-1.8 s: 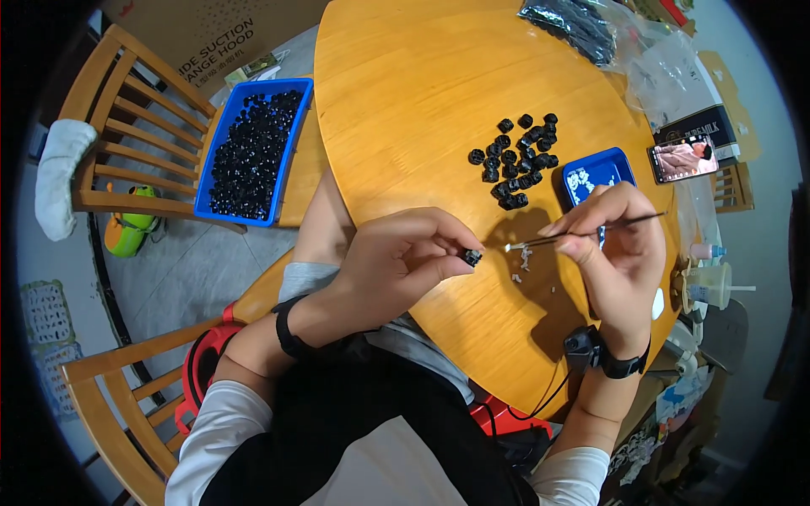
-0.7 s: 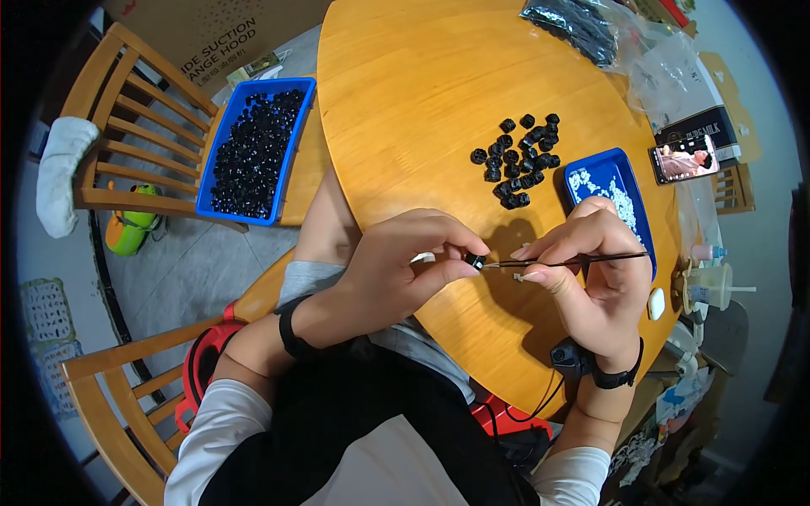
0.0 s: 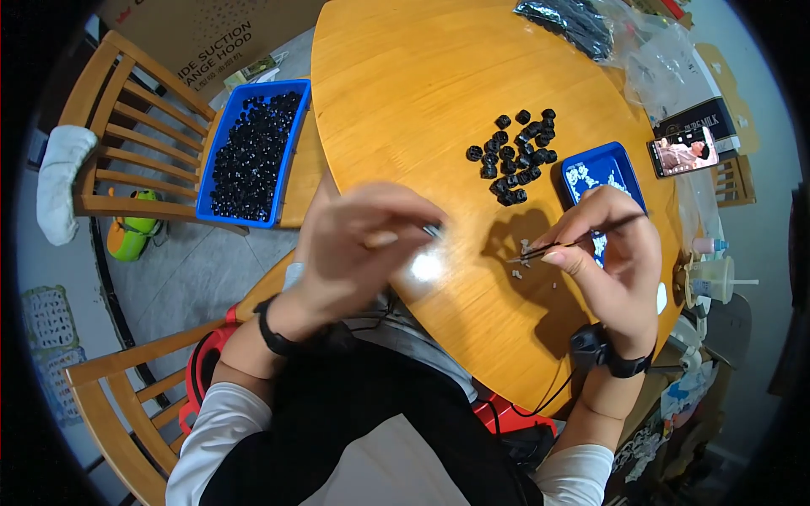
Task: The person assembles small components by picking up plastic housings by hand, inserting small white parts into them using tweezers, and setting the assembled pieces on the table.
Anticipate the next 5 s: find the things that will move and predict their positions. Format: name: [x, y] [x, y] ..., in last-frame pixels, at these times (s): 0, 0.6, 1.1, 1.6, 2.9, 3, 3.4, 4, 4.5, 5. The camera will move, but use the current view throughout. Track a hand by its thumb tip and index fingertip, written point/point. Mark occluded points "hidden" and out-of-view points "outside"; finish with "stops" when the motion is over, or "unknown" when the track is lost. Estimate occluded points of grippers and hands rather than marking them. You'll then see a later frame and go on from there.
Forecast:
black tweezers: [576, 238] [545, 229] [558, 219] [552, 202] [569, 202] [572, 204] [561, 207] [578, 196] [579, 210] [569, 219]
black plastic housing: [432, 230] [224, 143] hidden hidden hidden hidden hidden hidden hidden hidden
black plastic housing: [473, 153] [473, 153] [473, 153] [465, 169] [471, 233] [475, 235] [481, 243] [479, 238] [478, 233] [486, 244]
left hand: [423, 243]/[434, 220] [236, 141]/[228, 130] [407, 162]/[414, 132] [463, 182]/[474, 158] [464, 248]/[478, 225] [467, 251]/[480, 227] [474, 258]/[489, 230] [470, 244]/[491, 227] [470, 249]/[482, 225] [475, 262]/[486, 233]
right hand: [538, 253]/[560, 243] [525, 251]/[547, 235] [527, 244]/[545, 234] [522, 216]/[540, 206] [544, 208]/[567, 194] [544, 209]/[565, 196] [537, 216]/[561, 198] [557, 199]/[579, 187] [555, 216]/[580, 203] [534, 230]/[555, 215]

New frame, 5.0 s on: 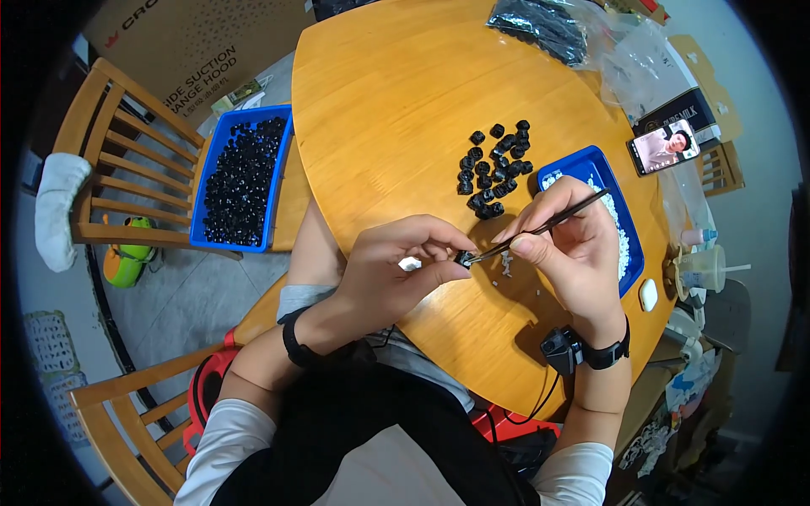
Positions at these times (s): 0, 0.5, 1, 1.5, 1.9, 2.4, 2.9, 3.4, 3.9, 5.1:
black tweezers: [542, 228] [549, 237] [544, 240] [543, 242] [542, 248] [542, 254] [539, 230] [483, 215] [487, 213] [522, 256]
black plastic housing: [464, 258] [460, 255] [460, 257] [459, 260] [457, 259] [456, 259] [423, 227] [398, 208] [397, 208] [439, 255]
left hand: [456, 275]/[464, 247] [454, 274]/[460, 245] [454, 274]/[460, 247] [452, 273]/[460, 251] [452, 276]/[459, 249] [451, 278]/[458, 249] [420, 239]/[428, 215] [399, 212]/[394, 198] [398, 226]/[399, 198] [439, 268]/[441, 247]
right hand: [508, 242]/[528, 225] [508, 249]/[527, 235] [503, 251]/[519, 243] [502, 253]/[517, 246] [500, 258]/[517, 250] [500, 263]/[520, 259] [509, 238]/[531, 232] [465, 225]/[472, 220] [465, 227]/[477, 219] [479, 261]/[500, 258]

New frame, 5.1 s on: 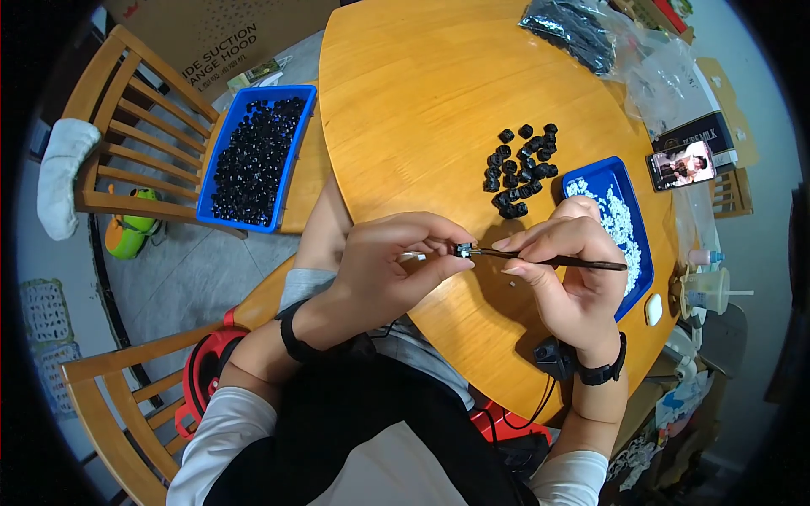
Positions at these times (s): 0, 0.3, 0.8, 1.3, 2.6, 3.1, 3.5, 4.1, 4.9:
black tweezers: [548, 259] [548, 262] [548, 256] hidden [562, 239] [548, 243] [542, 244] [569, 247] [562, 266]
black plastic housing: [508, 211] [508, 211] [508, 211] [508, 211] [508, 211] [497, 231] [475, 266] [478, 265] [478, 275]
left hand: [460, 263]/[464, 242] [458, 264]/[465, 245] [454, 266]/[464, 246] [455, 266]/[466, 246] [433, 216]/[439, 197] [478, 242]/[494, 221] [470, 283]/[481, 260] [486, 293]/[487, 262] [484, 305]/[482, 268]

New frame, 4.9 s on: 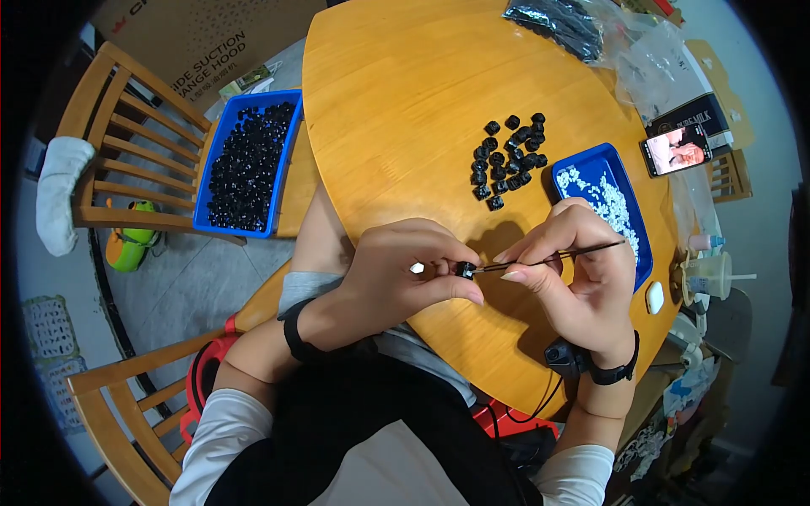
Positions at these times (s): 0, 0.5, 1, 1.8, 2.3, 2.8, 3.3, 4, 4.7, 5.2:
black tweezers: [551, 257] [551, 268] [548, 264] [555, 259] [550, 267] [554, 268] [553, 265] [561, 262] [557, 219] [552, 221]
left hand: [475, 300]/[471, 262] [474, 302]/[470, 264] [473, 301]/[469, 263] [473, 299]/[467, 263] [474, 304]/[468, 266] [475, 308]/[469, 266] [473, 306]/[466, 264] [469, 296]/[465, 262] [449, 281]/[464, 256] [445, 284]/[460, 261]
right hand: [505, 270]/[530, 263] [504, 279]/[526, 272] [502, 276]/[522, 269] [509, 275]/[534, 265] [504, 277]/[524, 273] [507, 278]/[528, 277] [505, 282]/[535, 271] [516, 273]/[539, 267] [539, 234]/[555, 223] [533, 236]/[550, 225]

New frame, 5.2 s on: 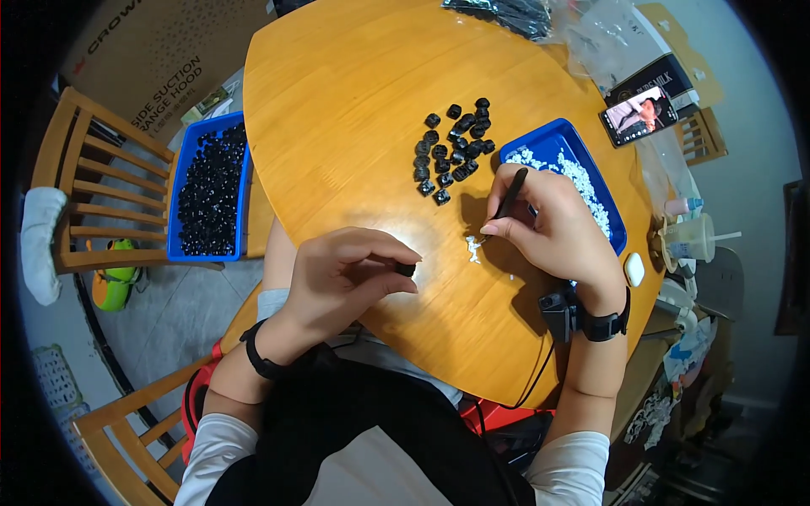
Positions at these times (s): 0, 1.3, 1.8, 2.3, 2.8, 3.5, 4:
black tweezers: [505, 206] [507, 233] [503, 247] [501, 249] [500, 252] [507, 246] [508, 247]
black plastic housing: [405, 268] [425, 260] stops
left hand: [402, 285]/[412, 260] [418, 275]/[426, 254] [422, 280]/[424, 250] [421, 280]/[424, 251] [409, 275]/[420, 254] [413, 273]/[422, 249] [417, 274]/[423, 248]
right hand: [487, 224]/[503, 211] [461, 249]/[481, 241] [460, 263]/[482, 254] [457, 264]/[477, 258] [454, 267]/[475, 261] [459, 265]/[480, 260] [465, 261]/[481, 254]

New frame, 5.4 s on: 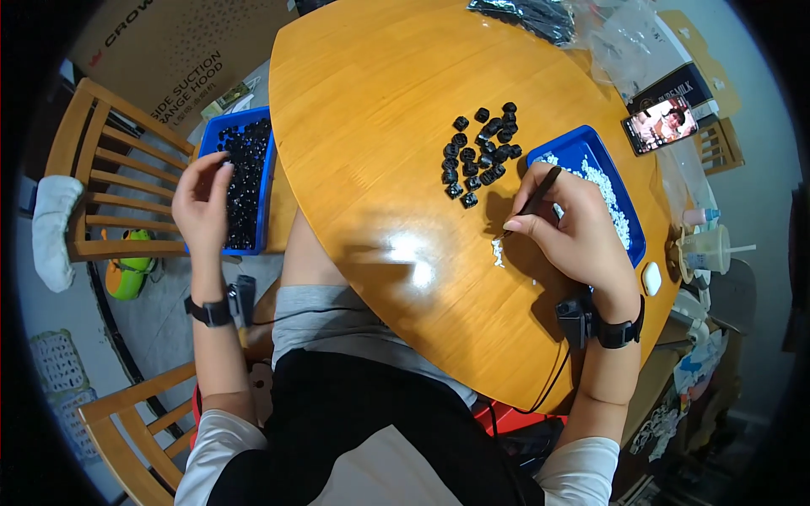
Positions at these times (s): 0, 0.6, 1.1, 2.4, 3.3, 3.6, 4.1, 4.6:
black tweezers: [532, 202] [534, 202] [546, 199] [558, 195] [552, 214] [540, 218] [534, 215] [510, 199]
black plastic housing: [453, 191] [453, 191] hidden [455, 189] [438, 246] [446, 248] [428, 232] [409, 218]
left hand: [225, 168]/[222, 155] [248, 152]/[239, 140] [476, 242]/[480, 216] [448, 189]/[454, 182] [426, 258]/[440, 233] [437, 263]/[444, 236] [428, 251]/[429, 220] [418, 234]/[416, 201]
right hand: [512, 222]/[528, 212] [512, 220]/[529, 208] [518, 213]/[540, 207] [525, 207]/[545, 204] [512, 231]/[540, 215] [504, 227]/[521, 221] [496, 229]/[516, 220] [487, 215]/[506, 207]

